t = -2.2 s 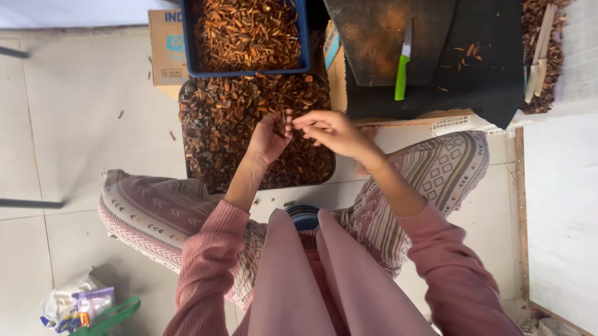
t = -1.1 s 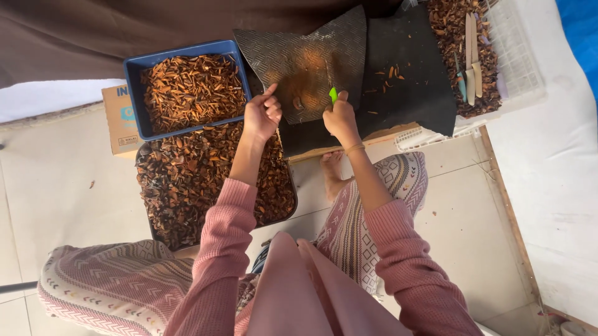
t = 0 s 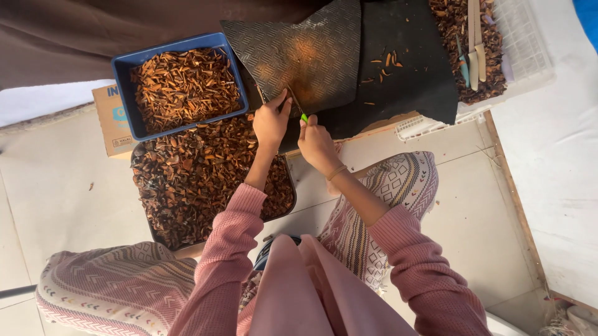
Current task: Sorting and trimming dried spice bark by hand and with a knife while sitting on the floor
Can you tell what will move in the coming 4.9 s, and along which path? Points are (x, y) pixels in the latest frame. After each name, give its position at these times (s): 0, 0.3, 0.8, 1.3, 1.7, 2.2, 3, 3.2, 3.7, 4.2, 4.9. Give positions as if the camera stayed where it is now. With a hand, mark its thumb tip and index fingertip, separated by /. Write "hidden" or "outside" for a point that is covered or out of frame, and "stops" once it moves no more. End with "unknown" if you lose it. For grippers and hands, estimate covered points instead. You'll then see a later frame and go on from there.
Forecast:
right hand: (304, 120)/(307, 126) (300, 121)/(306, 127) (296, 119)/(303, 126) (294, 125)/(302, 125) (300, 126)/(308, 135) (298, 121)/(304, 130) (291, 123)/(300, 127) (293, 124)/(300, 131) (301, 116)/(306, 126) (294, 121)/(296, 131) (297, 118)/(297, 132)

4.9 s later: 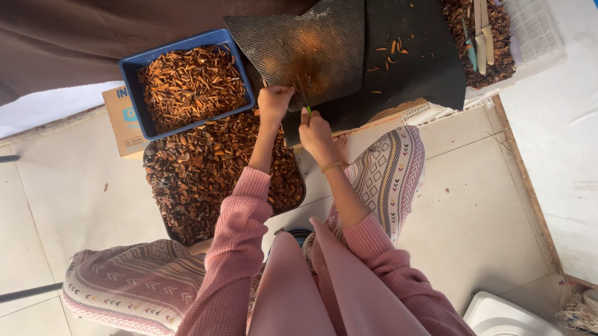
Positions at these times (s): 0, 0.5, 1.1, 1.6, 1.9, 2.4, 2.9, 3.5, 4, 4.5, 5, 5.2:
green-handled knife: (307, 106) (303, 103) (304, 103) (315, 104) (334, 70) (325, 78) stops
small handful of dried bark pieces: (295, 89) (292, 88) (292, 88) (299, 88) (300, 89) (300, 89) (303, 85) (304, 83) (300, 93) (298, 97) (222, 125) (148, 189)
left hand: (293, 89)/(292, 91) (292, 88)/(291, 87) (293, 91)/(294, 89) (293, 88)/(292, 86) (286, 81)/(291, 85) (227, 147)/(229, 153) (156, 169)/(158, 178) (169, 168)/(170, 176) (170, 170)/(173, 177) (167, 173)/(170, 179) (134, 191)/(150, 186) (129, 192)/(154, 176)
right hand: (306, 109)/(306, 123) (304, 106)/(309, 118) (302, 106)/(310, 117) (311, 110)/(318, 127) (328, 85)/(345, 72) (289, 92)/(317, 78) (292, 87)/(310, 83) (303, 87)/(306, 83) (298, 91)/(302, 87) (298, 100)/(299, 97) (217, 128)/(219, 121) (150, 196)/(152, 185)

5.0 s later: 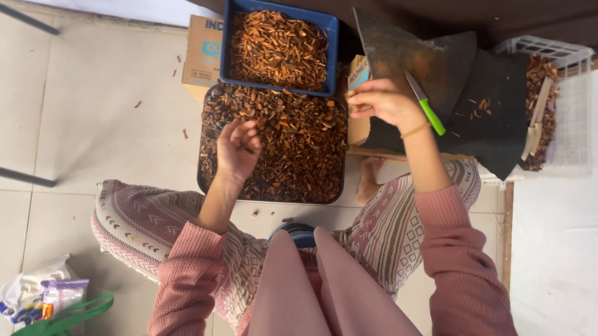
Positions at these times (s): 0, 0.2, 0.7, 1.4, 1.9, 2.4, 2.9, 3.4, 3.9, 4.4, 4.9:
small handful of dried bark pieces: (351, 98) (271, 125) (214, 142) (173, 147) (172, 146) (178, 147) (172, 147) (164, 146) (160, 144) (171, 145) (146, 160)
left hand: (236, 120)/(251, 123) (236, 120)/(260, 116) (208, 117)/(212, 126) (156, 123)/(169, 126) (156, 122)/(168, 126) (161, 123)/(173, 127) (154, 122)/(166, 125) (146, 123)/(157, 125) (141, 121)/(153, 124) (158, 126)/(169, 115) (126, 137)/(135, 154)
right hand: (348, 99)/(349, 93) (274, 132)/(273, 123) (213, 114)/(212, 111) (217, 153)/(210, 132) (224, 168)/(222, 164) (243, 175)/(248, 173) (227, 141)/(231, 136) (219, 124)/(220, 125) (220, 124)/(224, 125) (168, 122)/(174, 123) (189, 141)/(194, 140)

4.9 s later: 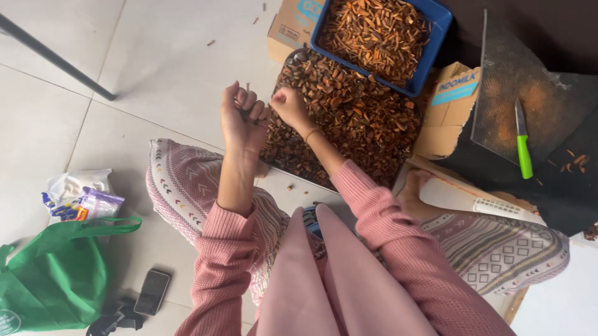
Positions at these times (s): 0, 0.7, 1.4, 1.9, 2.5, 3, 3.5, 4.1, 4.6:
small handful of dried bark pieces: (247, 113) (239, 106) (274, 109) (260, 122) (245, 109) (252, 111) (258, 108) (257, 106) (278, 103)
left hand: (237, 83)/(240, 104) (226, 80)/(235, 88) (265, 84)/(284, 80) (249, 90)/(250, 115) (236, 81)/(240, 106) (243, 82)/(248, 105) (249, 79)/(253, 101) (248, 78)/(253, 100) (265, 80)/(287, 76)
right hand: (268, 100)/(273, 100) (273, 102)/(276, 100) (275, 102)/(277, 100) (282, 114)/(278, 111) (265, 123)/(269, 109) (279, 118)/(282, 116) (279, 121)/(278, 119) (268, 131)/(275, 118) (314, 102)/(312, 101)

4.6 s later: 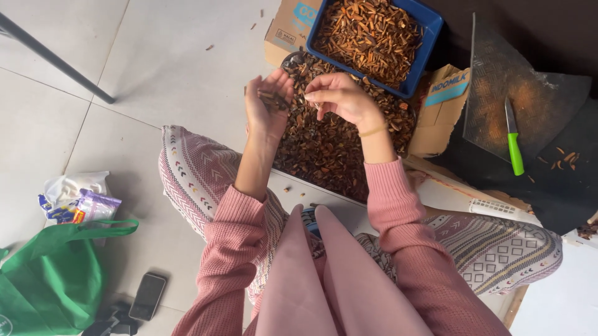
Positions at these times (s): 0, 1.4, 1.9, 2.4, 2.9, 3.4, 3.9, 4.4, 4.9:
small handful of dried bark pieces: (272, 99) (432, 213) (393, 163) (348, 108) (318, 108) (321, 107) (344, 123) (334, 121) (338, 128)
left hand: (259, 76)/(281, 72) (457, 223)/(452, 219) (449, 293)/(457, 294) (353, 76)/(353, 96) (319, 83)/(323, 93) (323, 84)/(327, 93) (346, 103)/(359, 105) (340, 100)/(339, 109) (344, 105)/(344, 114)
right hand: (307, 96)/(305, 95) (420, 88)/(422, 94) (443, 69)/(430, 72) (389, 108)/(387, 110) (343, 127)/(344, 126) (352, 124)/(355, 129) (379, 122)/(381, 118) (399, 136)/(397, 135) (361, 142)/(391, 134)

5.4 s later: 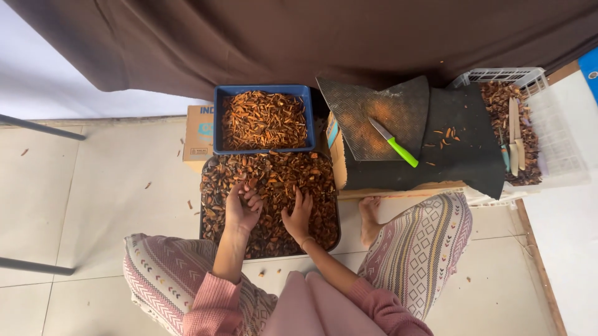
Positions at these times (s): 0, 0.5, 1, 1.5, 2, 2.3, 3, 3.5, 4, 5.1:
small handful of dried bark pieces: (246, 202) (237, 201) (228, 199) (228, 198) (228, 195) (234, 195) (244, 197) (254, 199) stops
left hand: (243, 183)/(244, 190) (233, 182)/(235, 191) (223, 181)/(227, 186) (223, 181)/(230, 182) (221, 180)/(227, 181) (227, 180)/(233, 181) (239, 183)/(247, 184) (250, 185)/(258, 185) (248, 185)/(256, 185) (248, 182)/(259, 178)
right hand: (285, 207)/(297, 188) (260, 208)/(261, 188) (260, 225)/(255, 218) (299, 176)/(296, 174) (300, 171)/(298, 167) (297, 171)/(298, 168) (294, 178)/(287, 175) (292, 187)/(291, 184) (293, 182)/(291, 181) (268, 193)/(267, 192)

